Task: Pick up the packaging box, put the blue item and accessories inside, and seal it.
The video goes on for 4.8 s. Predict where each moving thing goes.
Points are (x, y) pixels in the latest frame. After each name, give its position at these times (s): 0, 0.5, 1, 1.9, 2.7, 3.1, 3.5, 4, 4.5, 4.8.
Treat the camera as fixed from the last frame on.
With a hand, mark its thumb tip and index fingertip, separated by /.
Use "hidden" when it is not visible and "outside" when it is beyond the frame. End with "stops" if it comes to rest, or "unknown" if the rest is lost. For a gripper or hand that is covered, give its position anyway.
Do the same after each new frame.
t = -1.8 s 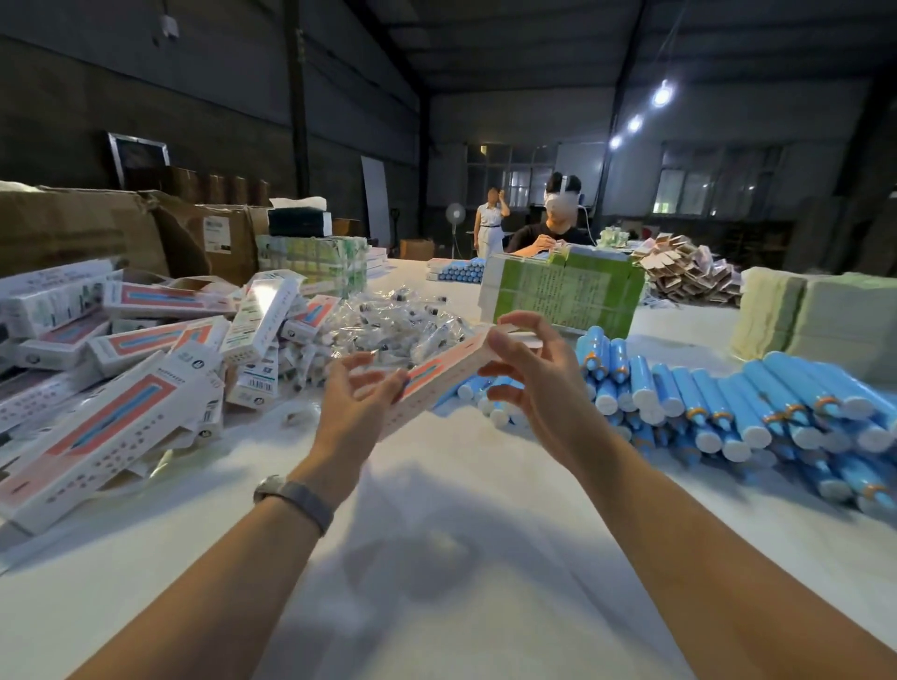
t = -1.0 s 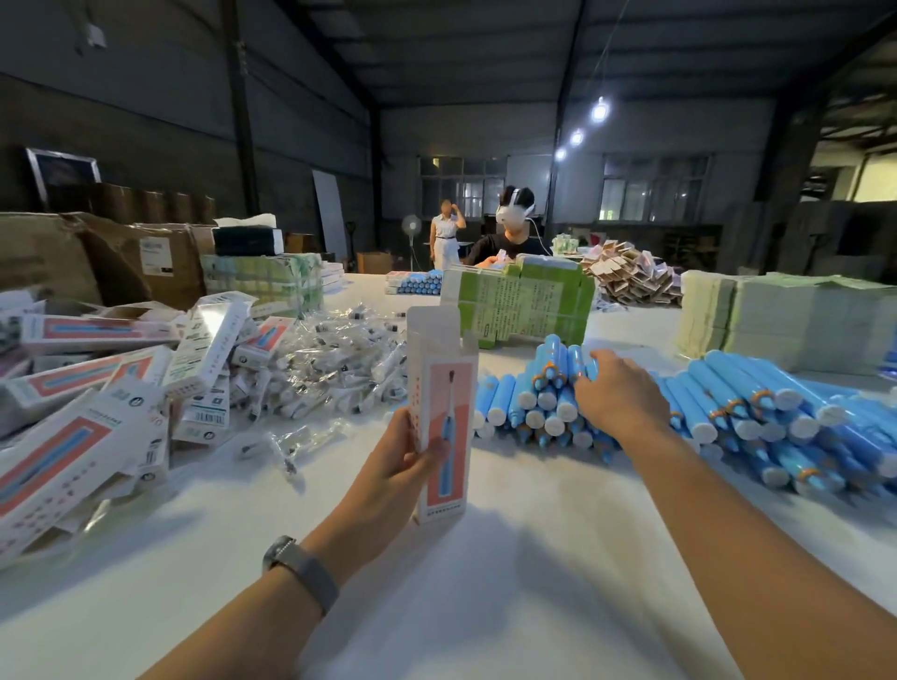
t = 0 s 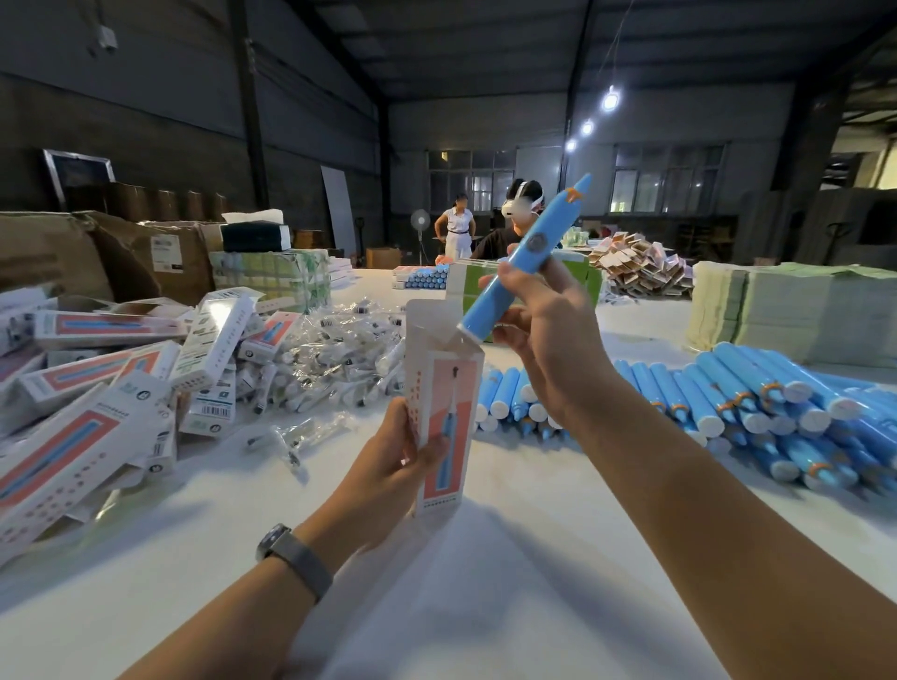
white and pink toothbrush box: (444, 416) (443, 416) (439, 415) (231, 354) (426, 418) (441, 419) (453, 430) (445, 423) (446, 431) (445, 431)
blue electric toothbrush handle: (526, 258) (510, 261) (460, 320) hidden hidden hidden hidden hidden hidden hidden
brush head in clear wrapper: (322, 429) (322, 429) (322, 429) (323, 415) (470, 312) (484, 284) (475, 298) (455, 351) hidden hidden
left hand: (447, 438)/(443, 411) (446, 436)/(443, 411) (444, 435)/(442, 408) (252, 380)/(223, 377) (413, 393)/(397, 381) (420, 392)/(402, 384) (446, 408)/(432, 389) (431, 400)/(421, 376) (437, 402)/(415, 349) (429, 399)/(403, 329)
right hand: (500, 269)/(495, 260) (481, 294)/(566, 172) (455, 323)/(470, 240) (362, 427)/(328, 398) (466, 335)/(500, 253) (475, 315)/(505, 239) (469, 326)/(481, 268) (455, 355)/(458, 347) (437, 394)/(430, 359) (438, 390)/(445, 311)

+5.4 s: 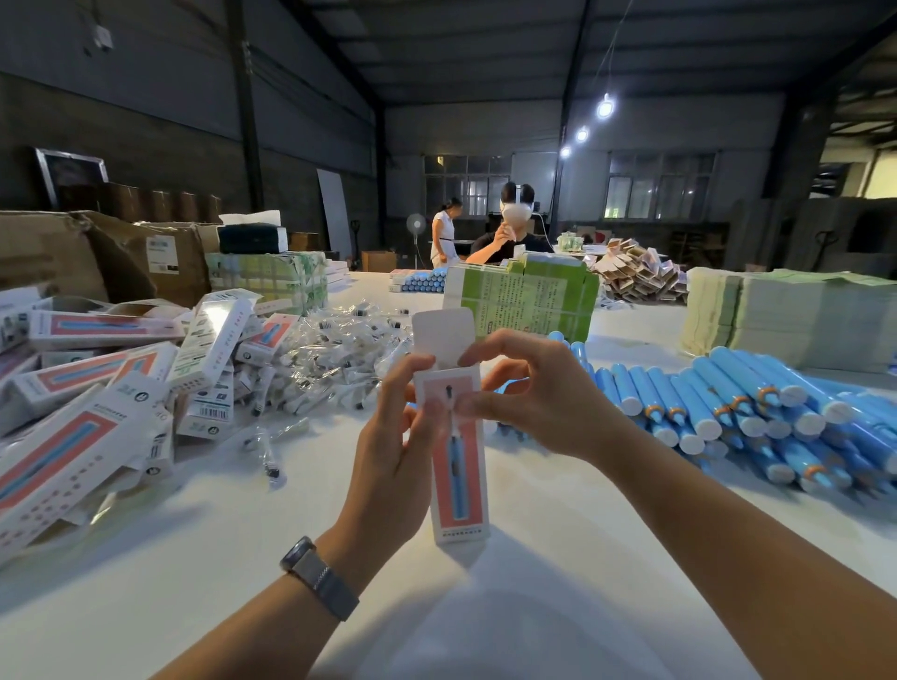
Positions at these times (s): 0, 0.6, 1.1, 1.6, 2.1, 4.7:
white and pink toothbrush box: (455, 446) (453, 460) (466, 461) (466, 464) (467, 461) outside
left hand: (434, 398)/(440, 364) (439, 396)/(419, 362) (448, 402)/(444, 357) (453, 409)/(451, 359) (455, 409)/(451, 351) (440, 441)/(455, 422)
right hand: (451, 401)/(459, 362) (454, 398)/(452, 359) (460, 372)/(451, 367) (459, 369)/(453, 365) (465, 359)/(469, 362) (822, 470)/(837, 470)

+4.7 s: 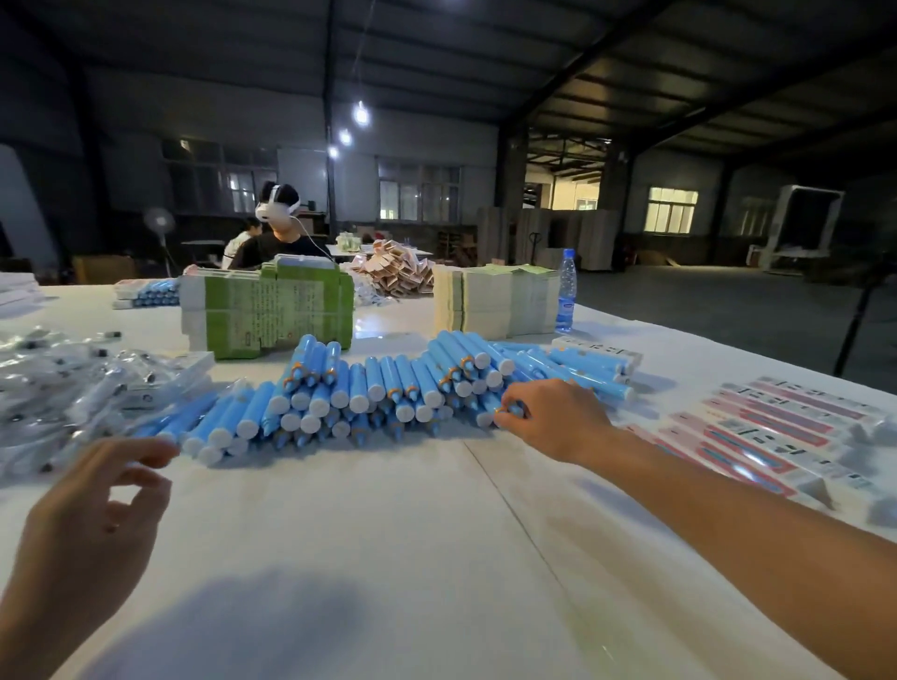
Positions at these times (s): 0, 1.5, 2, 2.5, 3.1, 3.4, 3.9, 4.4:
blue electric toothbrush handle: (256, 409) (256, 409) (256, 388) (209, 393) (110, 274) (105, 308) hidden hidden
left hand: (154, 478)/(168, 452) outside (59, 452)/(28, 400) (82, 441)/(22, 409) (68, 439)/outside (56, 437)/outside outside outside
right hand: (493, 410)/(504, 407) (211, 407)/(206, 387) (203, 446)/(221, 427) (178, 415)/(193, 408) (18, 360)/(63, 275) (13, 373)/(65, 248) (45, 394)/(27, 365) outside

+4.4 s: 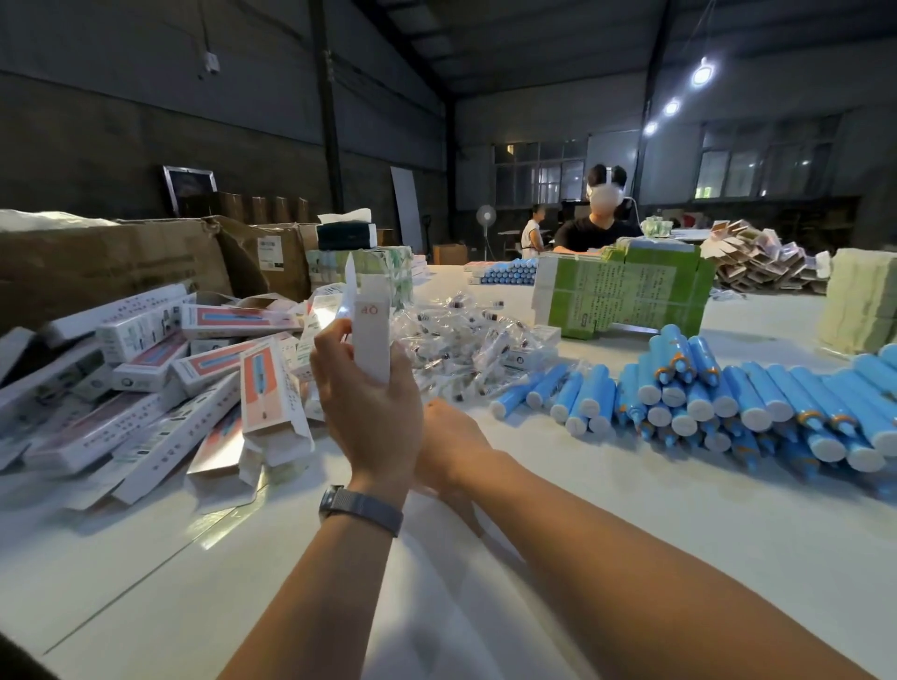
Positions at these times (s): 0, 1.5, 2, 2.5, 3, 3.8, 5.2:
white and pink toothbrush box: (369, 329) (536, 416) (555, 454) (558, 457) (561, 460) stops
left hand: (398, 334)/(344, 317) (579, 417)/(552, 383) (560, 392)/(542, 328) (573, 393)/(561, 372) (566, 395)/(566, 363) (581, 398)/(558, 367) (564, 390)/(562, 337)
right hand: (391, 441)/(402, 440) (571, 371)/(552, 362) (578, 387)/(577, 331) (577, 379)/(564, 353) (585, 363)/(579, 330) (579, 374)/(570, 366) (593, 359)/(599, 365)

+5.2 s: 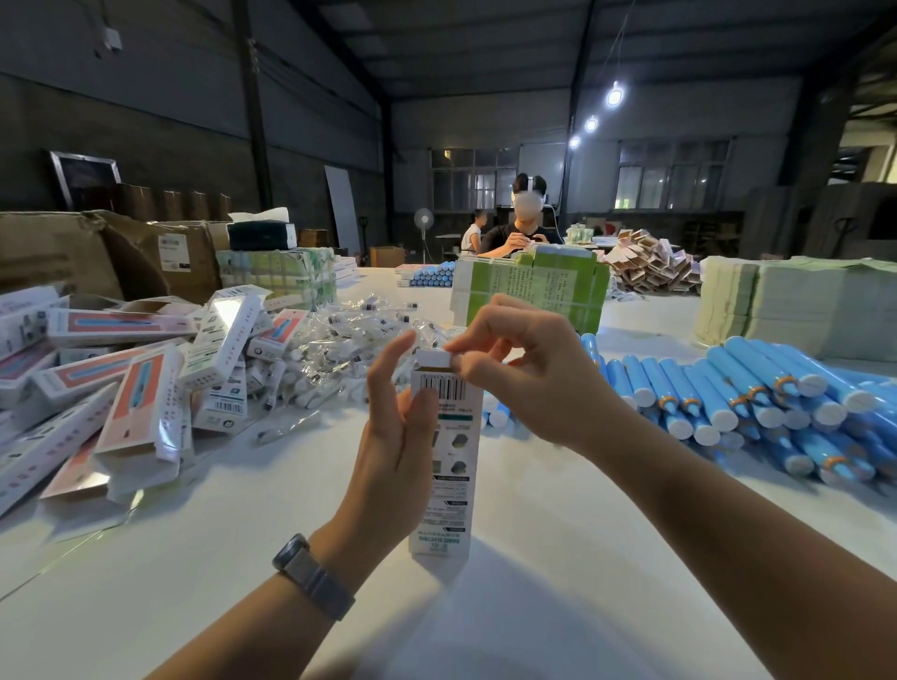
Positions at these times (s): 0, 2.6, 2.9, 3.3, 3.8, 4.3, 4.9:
white and pink toothbrush box: (446, 456) outside outside hidden hidden hidden hidden
white and pink toothbrush box: (140, 408) (140, 408) (140, 408) (140, 408) (136, 385) (299, 342) (405, 418)

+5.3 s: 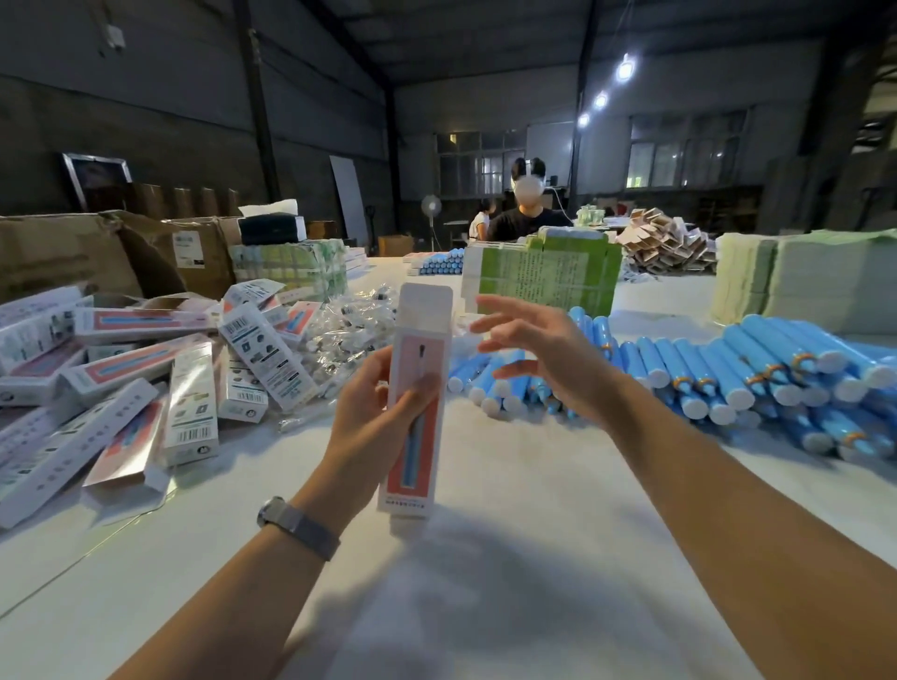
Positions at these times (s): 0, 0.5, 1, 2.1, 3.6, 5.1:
white and pink toothbrush box: (415, 407) (432, 396) (398, 351) (368, 349) (414, 381) (425, 381)
blue electric toothbrush handle: (580, 328) (572, 326) (487, 253) hidden hidden hidden
left hand: (441, 374)/(425, 357) (449, 390)/(428, 355) (407, 373)/(370, 351) (388, 362)/(346, 344) (442, 380)/(403, 369) (435, 387)/(408, 352)
right hand: (487, 332)/(471, 302) (578, 343)/(573, 332) (537, 235)/(554, 227) (425, 333)/(420, 326) (463, 258)/(473, 221) (410, 360)/(414, 351)

